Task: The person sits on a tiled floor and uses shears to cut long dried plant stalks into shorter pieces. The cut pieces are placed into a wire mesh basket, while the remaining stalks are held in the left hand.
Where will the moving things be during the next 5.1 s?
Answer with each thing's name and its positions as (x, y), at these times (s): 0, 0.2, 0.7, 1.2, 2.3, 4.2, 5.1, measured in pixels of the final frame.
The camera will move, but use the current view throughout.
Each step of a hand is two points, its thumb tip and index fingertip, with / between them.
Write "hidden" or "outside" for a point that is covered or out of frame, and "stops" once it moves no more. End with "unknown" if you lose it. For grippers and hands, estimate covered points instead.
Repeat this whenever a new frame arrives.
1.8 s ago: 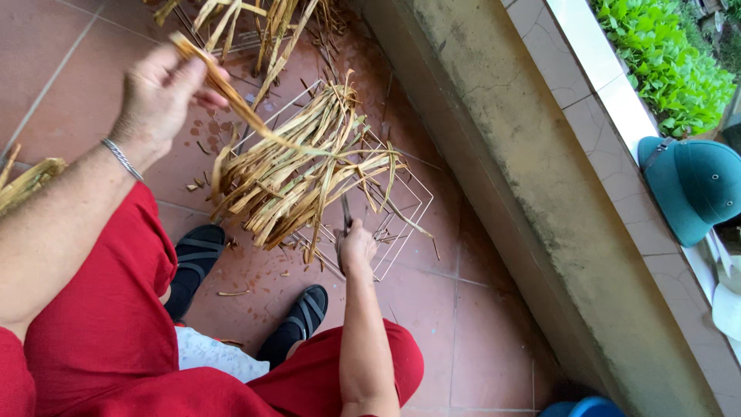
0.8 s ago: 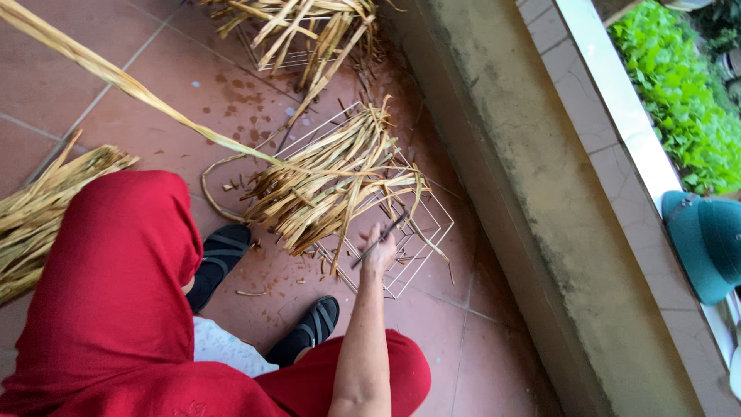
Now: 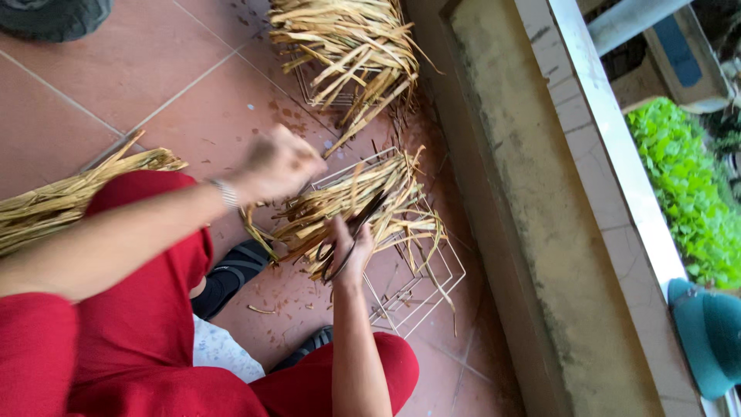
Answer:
black metal shears: (354, 228) (329, 235) (347, 242) (352, 249) (347, 246) (372, 244) (381, 279)
long golden dried stalk: (257, 232) (272, 248) (270, 239) (304, 226) (304, 215) hidden hidden
left hand: (317, 161)/(312, 168) (343, 184)/(336, 193) (340, 197)/(345, 191) (341, 223)/(338, 221) (341, 218)/(341, 217) unknown
right hand: (337, 216)/(341, 216) (311, 230)/(321, 217) (337, 243)/(335, 231) (354, 247)/(339, 248) (348, 247)/(336, 245) (360, 238)/(362, 234) (366, 275)/(374, 266)

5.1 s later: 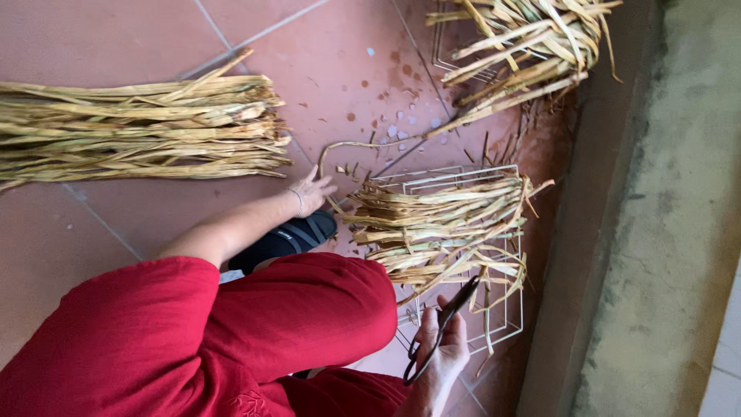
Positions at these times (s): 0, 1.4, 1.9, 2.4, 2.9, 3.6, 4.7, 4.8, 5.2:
black metal shears: (443, 321) (494, 364) (486, 355) (459, 325) (445, 316) (446, 306) (447, 339) (413, 328) (362, 328)
thin curved dried stalk: (325, 148) (446, 306) (401, 305) (430, 252) (433, 249) (433, 247) (413, 214) (408, 169) (365, 213)
left hand: (318, 206)/(322, 200) (458, 342)/(470, 321) (462, 325)/(470, 319) (470, 282)/(476, 275) (465, 277)/(469, 272) (458, 279)/(459, 275) (451, 168)/(446, 178) (443, 128)/(437, 136) (458, 127)/(459, 127)
right hand: (429, 311)/(440, 300) (476, 346)/(503, 338) (469, 334)/(495, 329) (455, 318)/(473, 296) (442, 311)/(452, 294) (442, 302)/(447, 287) (430, 331)/(423, 328) (393, 327)/(393, 321) (346, 333)/(356, 319)

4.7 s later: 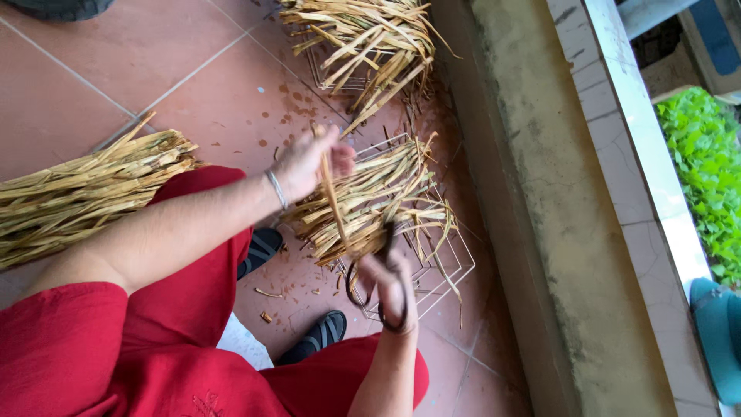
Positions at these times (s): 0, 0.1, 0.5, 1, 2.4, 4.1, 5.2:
black metal shears: (384, 261) (361, 273) (324, 301) (375, 251) (404, 261) (425, 284) (445, 298)
thin curved dried stalk: (329, 185) (312, 154) (289, 198) (338, 201) (274, 183) hidden hidden
left hand: (334, 130)/(337, 143) (319, 106)/(320, 117) (328, 100)/(332, 104) (354, 207)/(358, 212) (333, 149)/(332, 148) unknown
right hand: (368, 259)/(364, 262) (343, 278)/(343, 275) (310, 309)/(317, 297) (383, 250)/(368, 234) (426, 254)/(393, 247) (445, 280)/(420, 264) (468, 299)/(443, 275)

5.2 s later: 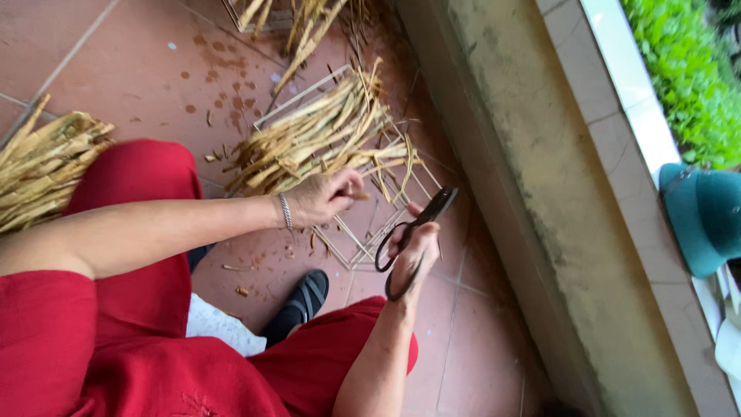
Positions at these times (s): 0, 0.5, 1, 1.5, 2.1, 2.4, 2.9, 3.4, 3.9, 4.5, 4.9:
black metal shears: (413, 229) (367, 214) (383, 213) (380, 208) (347, 209) (343, 207) (341, 207) (355, 201) (404, 217) (286, 291) (324, 241)
slender tan dried stalk: (347, 195) (340, 176) (337, 199) (329, 184) (307, 195) (305, 194) (304, 195) (306, 199) (349, 195) (275, 159) (239, 173)
left hand: (351, 204)/(357, 194) (353, 181)/(360, 175) (354, 210)/(359, 189) (351, 187)/(353, 182) (344, 169)/(346, 171) (343, 169)/(345, 172) (341, 171)/(345, 173) (345, 178)/(349, 176) (326, 167)/(313, 202) (282, 69)/(289, 80) (315, 125)/(321, 128)
right hand: (435, 225)/(409, 208) (364, 208)/(358, 196) (359, 206)/(378, 189) (365, 195)/(372, 184) (345, 200)/(337, 196) (341, 198)/(333, 194) (343, 200)/(332, 198) (347, 190)/(337, 193) (401, 205)/(393, 200) (272, 299)/(288, 300) (311, 245)/(308, 230)

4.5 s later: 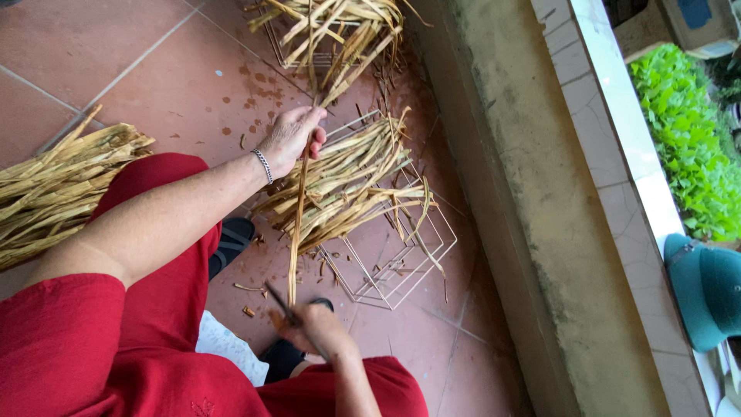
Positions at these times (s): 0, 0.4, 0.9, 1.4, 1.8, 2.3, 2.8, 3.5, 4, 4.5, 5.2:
black metal shears: (293, 319) (338, 273) (354, 256) (386, 262) (388, 247) (391, 250) (391, 252) (412, 253) (410, 259) (407, 259) (370, 265)
slender tan dried stalk: (302, 191) (268, 200) (280, 229) (261, 202) (91, 98) outside hidden hidden hidden hidden hidden
flat pale dried stalk: hidden hidden hidden hidden hidden hidden hidden hidden (320, 182) (315, 183) (345, 214)
left hand: (322, 112)/(326, 122) (344, 165)/(349, 167) (342, 224)/(336, 223) (327, 153)/(325, 154) (6, 7)/(50, 33) outside outside (295, 162)/(293, 164) (306, 196)/(308, 183) (307, 192)/(300, 187) (343, 199)/(339, 200)
right hand: (279, 325)/(294, 328) (325, 276)/(323, 261) (353, 251)/(344, 244) (402, 252)/(375, 250) (407, 230)/(381, 232) (412, 228)/(385, 232) (408, 231)/(384, 236) (414, 239)/(407, 231) (406, 251)/(404, 241) (401, 249)/(402, 241) (355, 257)/(358, 251)

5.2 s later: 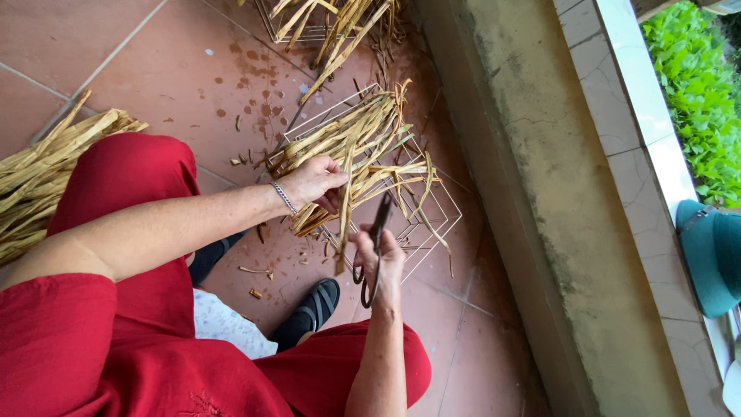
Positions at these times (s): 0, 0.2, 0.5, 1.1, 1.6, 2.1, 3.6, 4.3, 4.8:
black metal shears: (374, 241) (366, 243) (378, 240) (396, 232) (376, 232) (395, 236) (391, 225) (363, 221) (360, 219)
flat pale dried stalk: (347, 191) (347, 193) (351, 199) (351, 185) (352, 194) (354, 186) (349, 199) (337, 177) (338, 184)
left hand: (344, 176)/(340, 178) (347, 181)/(341, 176) (343, 219)/(361, 214) (362, 182)/(366, 181) (358, 193)/(359, 190) (358, 190)/(360, 182) (361, 211)/(361, 210) (358, 186)/(356, 188) (358, 191)/(359, 194)
right hand: (359, 233)/(362, 228) (344, 241)/(350, 233) (357, 244)/(361, 232) (408, 225)/(391, 211) (376, 221)/(368, 215) (413, 226)/(385, 222) (372, 214)/(384, 205) (361, 212)/(352, 207) (359, 212)/(351, 210)

